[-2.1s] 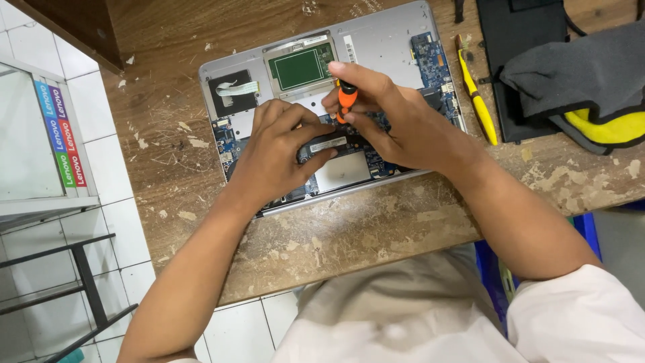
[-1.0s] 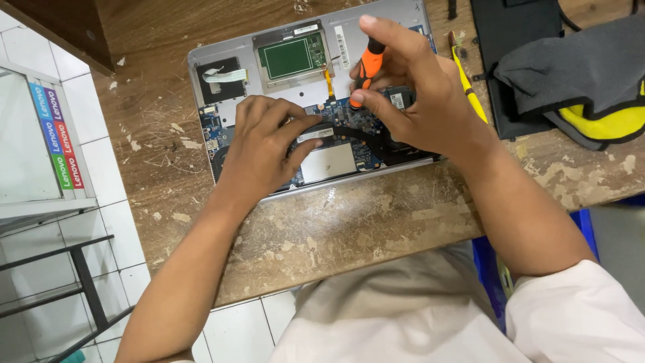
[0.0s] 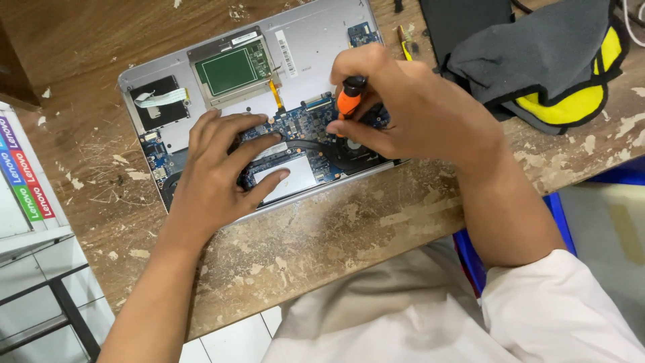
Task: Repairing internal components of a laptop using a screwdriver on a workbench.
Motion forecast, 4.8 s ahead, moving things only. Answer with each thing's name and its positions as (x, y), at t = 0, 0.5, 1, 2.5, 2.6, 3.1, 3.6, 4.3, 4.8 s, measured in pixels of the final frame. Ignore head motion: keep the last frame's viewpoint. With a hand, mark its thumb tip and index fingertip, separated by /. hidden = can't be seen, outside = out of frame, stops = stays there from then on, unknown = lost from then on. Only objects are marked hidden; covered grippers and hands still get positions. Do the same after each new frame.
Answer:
orange and black screwdriver: (348, 103) (338, 117) (335, 128) (335, 132) (335, 132) (337, 135) (338, 134) (338, 132) (342, 126)
left hand: (288, 175)/(279, 140) (292, 184)/(281, 142) stops
right hand: (335, 129)/(343, 82) (328, 138)/(328, 106) (327, 139)/(327, 123) (323, 143)/(336, 128) (322, 142)/(337, 126) (318, 141)/(341, 127) (317, 144)/(340, 129) (320, 140)/(339, 126) (320, 135)/(348, 122)

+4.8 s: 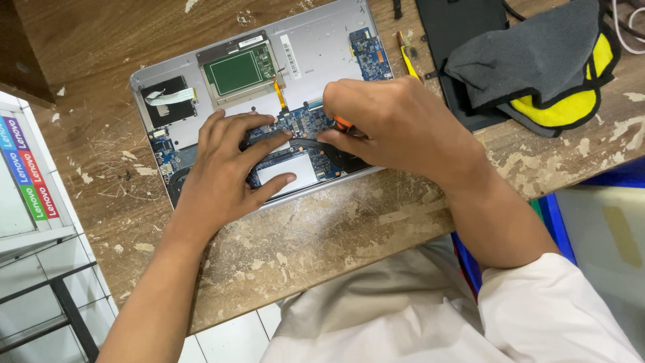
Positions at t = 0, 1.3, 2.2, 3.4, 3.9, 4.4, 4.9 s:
orange and black screwdriver: (343, 123) (341, 124) (339, 129) (337, 127) (337, 136) (337, 145) (334, 139)
left hand: (295, 181)/(290, 137) (294, 180)/(289, 135) (294, 181)/(289, 135) (298, 175)/(288, 137) (289, 127)/(297, 122) (323, 129)/(315, 118) (327, 142)/(313, 127)
right hand: (322, 132)/(348, 118) (316, 137)/(343, 122) (323, 138)/(340, 128) (327, 149)/(349, 124) (328, 154)/(338, 127) (346, 145)/(349, 126) (347, 141)/(341, 122)

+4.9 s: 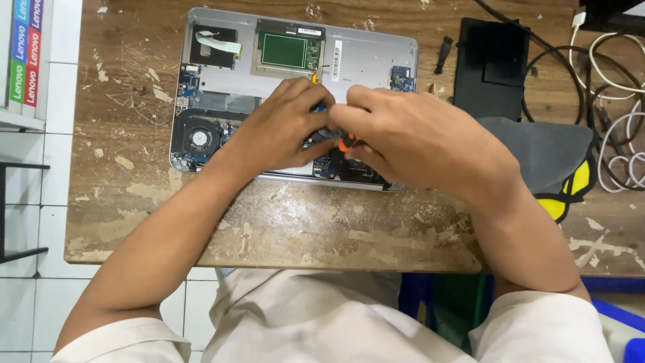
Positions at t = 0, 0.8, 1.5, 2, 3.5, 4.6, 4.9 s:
orange and black screwdriver: (346, 143) (352, 138) (357, 134) (346, 140) (353, 132) (346, 136) (344, 136)
left hand: (335, 146)/(330, 128) (336, 148)/(337, 125) (340, 148)/(338, 124) (337, 139)/(337, 134) (357, 134)/(378, 115) (354, 139)/(359, 125) (360, 140)/(356, 124)
right hand: (355, 150)/(359, 130) (372, 132)/(367, 143) (345, 138)/(375, 120) (338, 131)/(357, 122) (344, 141)/(328, 120) (343, 164)/(327, 150) (339, 155)/(326, 148)

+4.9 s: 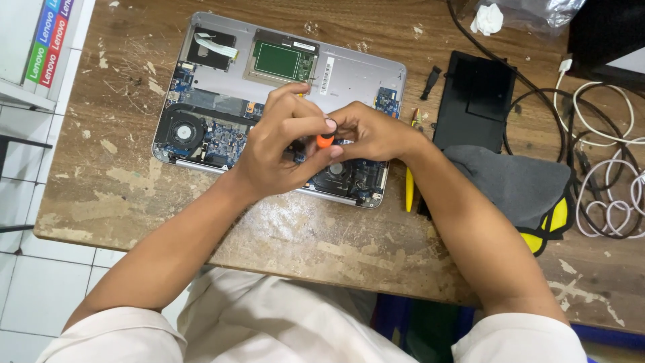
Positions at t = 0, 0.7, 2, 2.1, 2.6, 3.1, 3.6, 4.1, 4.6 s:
left hand: (337, 147)/(333, 130) (328, 141)/(333, 129) (320, 140)/(323, 126) (324, 137)/(327, 126) (328, 135)/(325, 118) (326, 133)/(325, 120) (317, 144)/(325, 120) (314, 142)/(327, 121) (319, 146)/(330, 124)
right hand: (319, 161)/(306, 152) (322, 163)/(319, 148) (327, 149)/(312, 147) (330, 160)/(312, 145) (326, 166)/(302, 141) (324, 164)/(299, 139) (327, 162)/(308, 139) (323, 159)/(311, 139) (323, 158)/(317, 141)

